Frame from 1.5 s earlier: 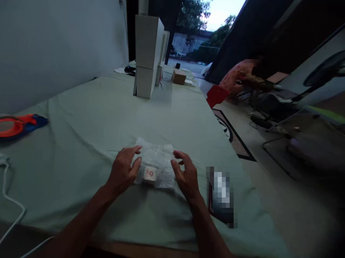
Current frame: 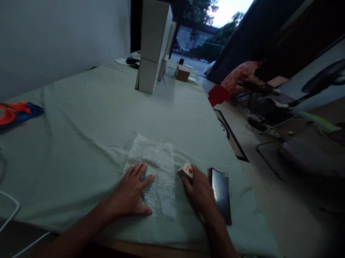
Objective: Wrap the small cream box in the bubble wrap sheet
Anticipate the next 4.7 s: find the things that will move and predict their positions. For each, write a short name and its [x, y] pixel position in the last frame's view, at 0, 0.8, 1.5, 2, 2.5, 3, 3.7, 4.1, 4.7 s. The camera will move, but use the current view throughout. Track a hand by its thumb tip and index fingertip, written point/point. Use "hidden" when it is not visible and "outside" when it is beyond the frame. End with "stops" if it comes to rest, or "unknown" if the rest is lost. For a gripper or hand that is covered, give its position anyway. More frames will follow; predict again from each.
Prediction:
small cream box with red logo: [187, 171] [188, 174] [188, 174] [188, 174] [188, 174] [188, 174] [188, 174] [186, 172] [155, 176]
left hand: [148, 214]/[155, 176] [148, 213]/[154, 175] [154, 200]/[159, 179] [151, 214]/[158, 186] [153, 218]/[159, 185] [151, 218]/[161, 188] [154, 203]/[157, 187] [150, 217]/[155, 188] [144, 210]/[154, 183]
right hand: [185, 176]/[189, 164] [165, 186]/[160, 175] [179, 221]/[175, 206] outside/[250, 254] outside/[270, 252] [231, 238]/[219, 223] [159, 183]/[154, 172] [182, 175]/[185, 163] [155, 183]/[155, 168]

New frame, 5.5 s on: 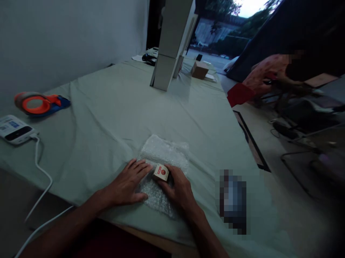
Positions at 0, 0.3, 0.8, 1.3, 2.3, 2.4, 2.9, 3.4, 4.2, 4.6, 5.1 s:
clear bubble wrap sheet: [162, 172] [162, 172] [165, 163] [166, 160] [165, 164] [165, 164] [167, 161] [161, 162] [159, 161] [166, 163] [170, 164]
left hand: [145, 194]/[154, 168] [136, 206]/[149, 191] [149, 176]/[150, 179] [157, 175]/[155, 172] [161, 169]/[159, 174] [161, 169]/[160, 172] [159, 168]/[161, 163] [147, 165]/[149, 155] [148, 165]/[142, 156] [158, 167]/[152, 168] [160, 176]/[164, 177]
right hand: [161, 180]/[163, 167] [163, 182]/[165, 163] [171, 191]/[174, 163] [171, 174]/[171, 177] [173, 172]/[173, 176] [173, 172]/[173, 173] [165, 181]/[160, 176] [162, 181]/[157, 172] [163, 180]/[156, 173] [163, 181]/[157, 172] [168, 187]/[162, 183]

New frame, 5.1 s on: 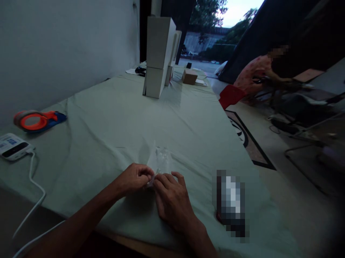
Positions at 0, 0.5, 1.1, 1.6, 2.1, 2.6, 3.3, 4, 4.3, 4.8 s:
clear bubble wrap sheet: [160, 168] [165, 174] [161, 169] [161, 169] [160, 166] [157, 168] [156, 172] [158, 170] stops
left hand: [150, 180]/[154, 180] [151, 182]/[158, 181] [150, 184]/[165, 181] [152, 184]/[163, 184] [151, 185]/[164, 164] [149, 181]/[153, 166] [155, 182]/[156, 174] stops
right hand: [158, 191]/[152, 187] [175, 188]/[180, 174] [169, 182]/[175, 166] [168, 178]/[173, 165] [161, 181]/[165, 164] [157, 189]/[159, 163] [167, 168]/[157, 165] [175, 165]/[176, 160] [162, 162]/[163, 159] [161, 165]/[162, 165]

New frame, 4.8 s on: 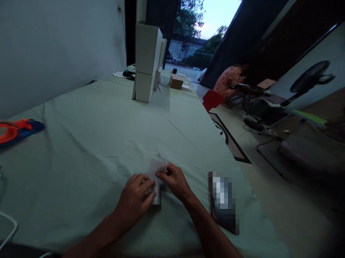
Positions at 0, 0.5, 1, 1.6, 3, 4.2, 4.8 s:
small cream box with red logo: [153, 193] [151, 202] [149, 181] [152, 180] [152, 186] [153, 183] [153, 183]
clear bubble wrap sheet: [155, 179] [151, 201] [151, 181] stops
left hand: [151, 190]/[154, 184] [144, 192]/[151, 186] [150, 184]/[147, 162] [153, 185]/[147, 162] [152, 185]/[147, 160] [152, 179]/[154, 165] [154, 177]/[155, 166]
right hand: [157, 173]/[158, 173] [163, 209]/[153, 196] [156, 176]/[154, 179] [154, 193]/[153, 172] [160, 176]/[159, 166] [165, 171]/[163, 166] [157, 172]/[154, 175]

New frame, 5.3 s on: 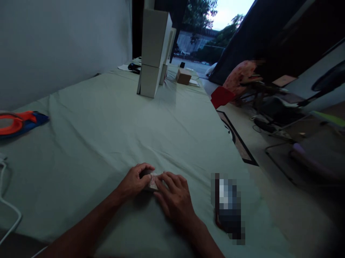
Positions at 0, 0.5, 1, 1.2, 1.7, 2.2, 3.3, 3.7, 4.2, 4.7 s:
small cream box with red logo: [154, 183] [154, 182] [156, 183] [156, 183] [156, 183] [155, 183] [154, 182] [154, 184] [151, 196] [148, 195]
left hand: [151, 176]/[155, 171] [149, 176]/[155, 177] [149, 177]/[156, 178] [150, 177]/[155, 179] [148, 179]/[156, 173] [147, 179]/[154, 174] [147, 181]/[148, 161] [148, 182]/[150, 161] [151, 180]/[147, 157] [149, 174]/[152, 162]
right hand: [157, 188]/[153, 181] [159, 187]/[154, 180] [158, 186]/[156, 176] [158, 186]/[156, 177] [158, 187]/[155, 178] [167, 185]/[168, 175] [161, 168]/[158, 170] [163, 172]/[161, 164] [164, 151]/[162, 160] [156, 169]/[159, 168]

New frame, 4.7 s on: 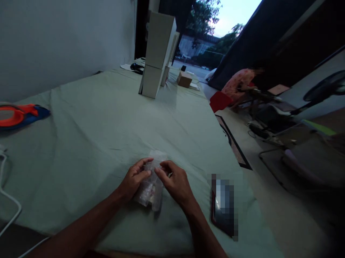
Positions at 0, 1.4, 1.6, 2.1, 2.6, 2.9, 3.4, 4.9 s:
small cream box with red logo: [149, 194] [149, 194] [149, 194] [149, 194] [149, 194] [149, 194] [155, 179] [190, 180]
clear bubble wrap sheet: [151, 183] [154, 179] [155, 176] [157, 168] [155, 179] [153, 182] [146, 175] [147, 165]
left hand: [151, 171]/[154, 160] [136, 155]/[135, 159] [140, 157]/[136, 151] [140, 158]/[137, 145] [147, 182]/[152, 174] [141, 194]/[147, 175] [151, 202]/[152, 165] [153, 208]/[155, 182]
right hand: [158, 167]/[160, 166] [174, 160]/[171, 166] [173, 163]/[173, 163] [179, 162]/[179, 155] [166, 194]/[162, 199] [166, 203]/[163, 200] [158, 187]/[156, 168] [143, 178]/[140, 180]

